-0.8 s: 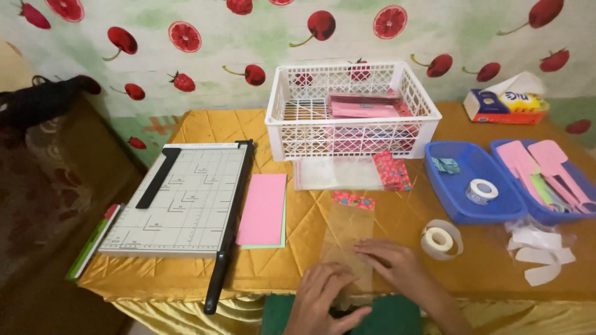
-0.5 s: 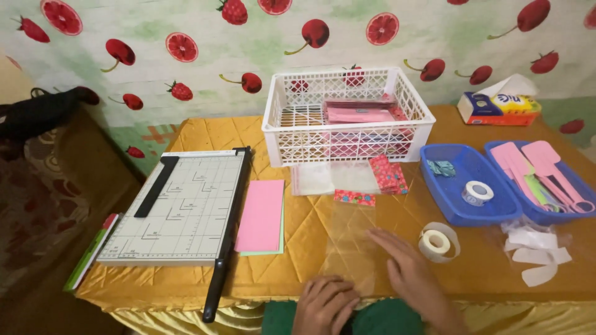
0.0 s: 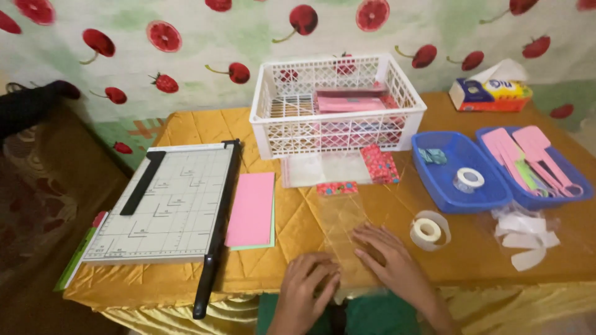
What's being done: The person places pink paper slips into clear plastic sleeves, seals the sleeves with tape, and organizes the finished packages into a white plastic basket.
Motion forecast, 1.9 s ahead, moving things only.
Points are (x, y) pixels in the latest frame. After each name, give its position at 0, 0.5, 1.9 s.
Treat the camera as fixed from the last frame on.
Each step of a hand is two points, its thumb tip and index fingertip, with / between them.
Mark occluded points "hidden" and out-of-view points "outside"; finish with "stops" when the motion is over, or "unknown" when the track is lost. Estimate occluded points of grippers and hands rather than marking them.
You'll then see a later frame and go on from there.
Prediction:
clear plastic sleeve with red patterned header: (347, 237) (352, 238) (351, 255)
left hand: (338, 276)/(339, 267) (352, 290)/(349, 280) (341, 231)/(342, 224)
right hand: (357, 254)/(351, 235) (382, 273)/(377, 257) (348, 300)/(354, 285)

